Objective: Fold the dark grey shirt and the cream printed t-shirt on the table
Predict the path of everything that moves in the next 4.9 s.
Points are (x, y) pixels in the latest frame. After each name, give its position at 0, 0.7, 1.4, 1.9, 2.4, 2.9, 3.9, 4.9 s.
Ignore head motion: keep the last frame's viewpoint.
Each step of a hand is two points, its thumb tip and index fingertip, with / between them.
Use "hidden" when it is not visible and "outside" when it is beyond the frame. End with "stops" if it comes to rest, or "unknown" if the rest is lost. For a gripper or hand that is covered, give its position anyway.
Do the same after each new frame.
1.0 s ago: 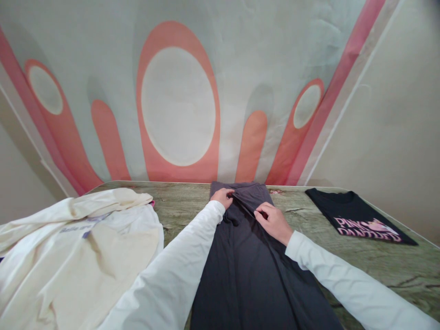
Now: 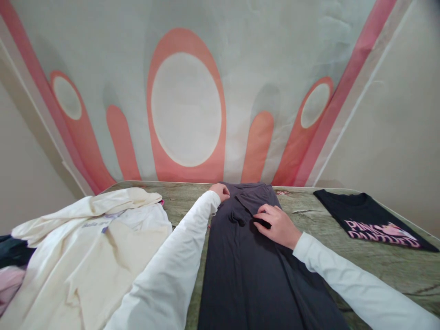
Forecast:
dark grey shirt: (254, 257) (255, 253) (255, 254) (253, 254) (253, 252) (253, 253) (260, 270) (260, 273)
left hand: (229, 198)/(229, 196) (230, 218)/(230, 207) (238, 225)/(239, 217) (243, 227)/(247, 222) (244, 224)/(247, 212) (239, 224)/(235, 205) (228, 284)/(235, 257) (270, 248)/(278, 243)
right hand: (258, 223)/(254, 219) (250, 219)/(245, 219) (254, 218)/(246, 218) (266, 206)/(256, 206) (259, 212)/(255, 208) (254, 217)/(250, 205) (276, 220)/(270, 207) (287, 237)/(277, 229)

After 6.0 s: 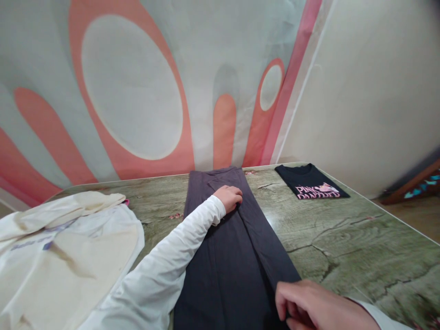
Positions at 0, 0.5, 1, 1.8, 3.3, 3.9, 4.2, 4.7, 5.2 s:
dark grey shirt: (228, 244) (227, 241) (227, 240) (231, 244) (236, 232) (230, 248) stops
left hand: (235, 204)/(240, 204) (236, 200)/(239, 201) (243, 203)/(249, 199) (254, 204)/(253, 192) (263, 240)/(266, 222) (216, 231)/(213, 212) (217, 255)/(217, 228) (214, 306)/(213, 257) (209, 203)/(206, 192)
right hand: (302, 323)/(287, 323) outside (277, 257)/(267, 255) (309, 315)/(284, 278) (300, 257)/(292, 242) (254, 230)/(247, 209) (261, 248)/(252, 222) (270, 280)/(258, 247) (236, 193)/(234, 185)

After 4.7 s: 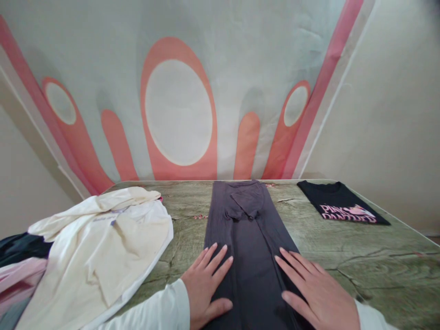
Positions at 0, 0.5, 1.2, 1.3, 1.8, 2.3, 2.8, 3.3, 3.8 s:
dark grey shirt: (250, 249) (250, 249) (243, 216) (241, 216) (240, 216) (241, 217) (239, 214) (240, 218) (242, 219)
left hand: (232, 300)/(233, 256) (230, 208)/(227, 198) (223, 189)/(220, 183) (217, 186)/(214, 182) (216, 183)/(213, 186) (213, 183)/(211, 186) (245, 198)/(248, 192) (246, 204)/(247, 194) (237, 197)/(240, 192)
right hand: (288, 291)/(277, 256) (256, 202)/(255, 194) (260, 182)/(259, 183) (261, 182)/(260, 183) (262, 183)/(261, 184) (261, 181)/(262, 184) (262, 181)/(261, 180) (261, 186)/(257, 184) (256, 192)/(251, 186)

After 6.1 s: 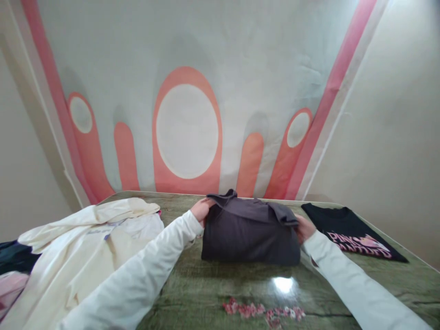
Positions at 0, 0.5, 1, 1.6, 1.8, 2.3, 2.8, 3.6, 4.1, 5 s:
dark grey shirt: (250, 231) (245, 229) (244, 230) (245, 229) (246, 228) (245, 227) (245, 227) (243, 222) stops
left hand: (221, 198)/(224, 199) (223, 212)/(225, 208) (224, 201)/(220, 197) (221, 201)/(225, 198) (224, 199)/(226, 195) (220, 204)/(222, 194) (221, 204)/(221, 193) (268, 260)/(263, 229) (265, 259)/(263, 227) (270, 265)/(274, 242)

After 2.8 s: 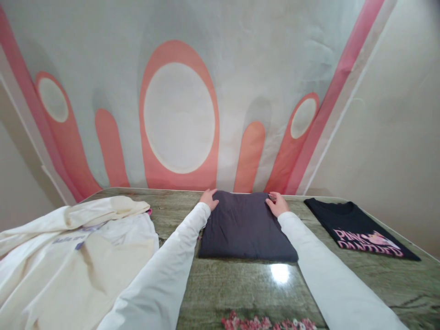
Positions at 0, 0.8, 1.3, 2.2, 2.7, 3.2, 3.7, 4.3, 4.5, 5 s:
left hand: (218, 201)/(218, 189) (273, 266)/(266, 230) (269, 264)/(265, 227) (275, 271)/(278, 244) (274, 267)/(278, 246) (273, 265)/(275, 243) unknown
right hand: (267, 200)/(270, 193) (280, 222)/(278, 213) (286, 241)/(285, 230) (281, 229)/(272, 220) (287, 230)/(282, 229) (287, 265)/(282, 246) (289, 259)/(291, 259) (291, 261)/(288, 256) (292, 262)/(292, 260) (296, 253)/(286, 251)

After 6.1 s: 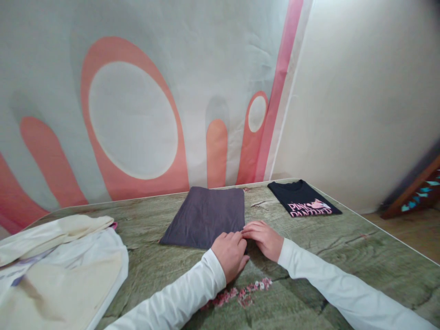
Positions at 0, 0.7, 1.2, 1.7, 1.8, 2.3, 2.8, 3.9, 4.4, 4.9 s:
dark grey shirt: (209, 218) (211, 218) (210, 218) (210, 220) (210, 219) (210, 220) (210, 220) (210, 221) (214, 224) (213, 226)
left hand: (250, 259)/(246, 246) (249, 262)/(246, 253) (245, 251)/(252, 241) (234, 258)/(244, 252) (236, 260)/(246, 252) (248, 269)/(246, 248) (246, 265)/(245, 250) (250, 276)/(251, 248) unknown
right hand: (253, 239)/(240, 238) (240, 203)/(237, 196) (243, 191)/(240, 189) (242, 195)/(242, 190) (243, 194)/(242, 190) (241, 199)/(243, 194) (243, 196)/(241, 189) (242, 197)/(241, 196) (242, 197)/(241, 196) (231, 202)/(232, 197)

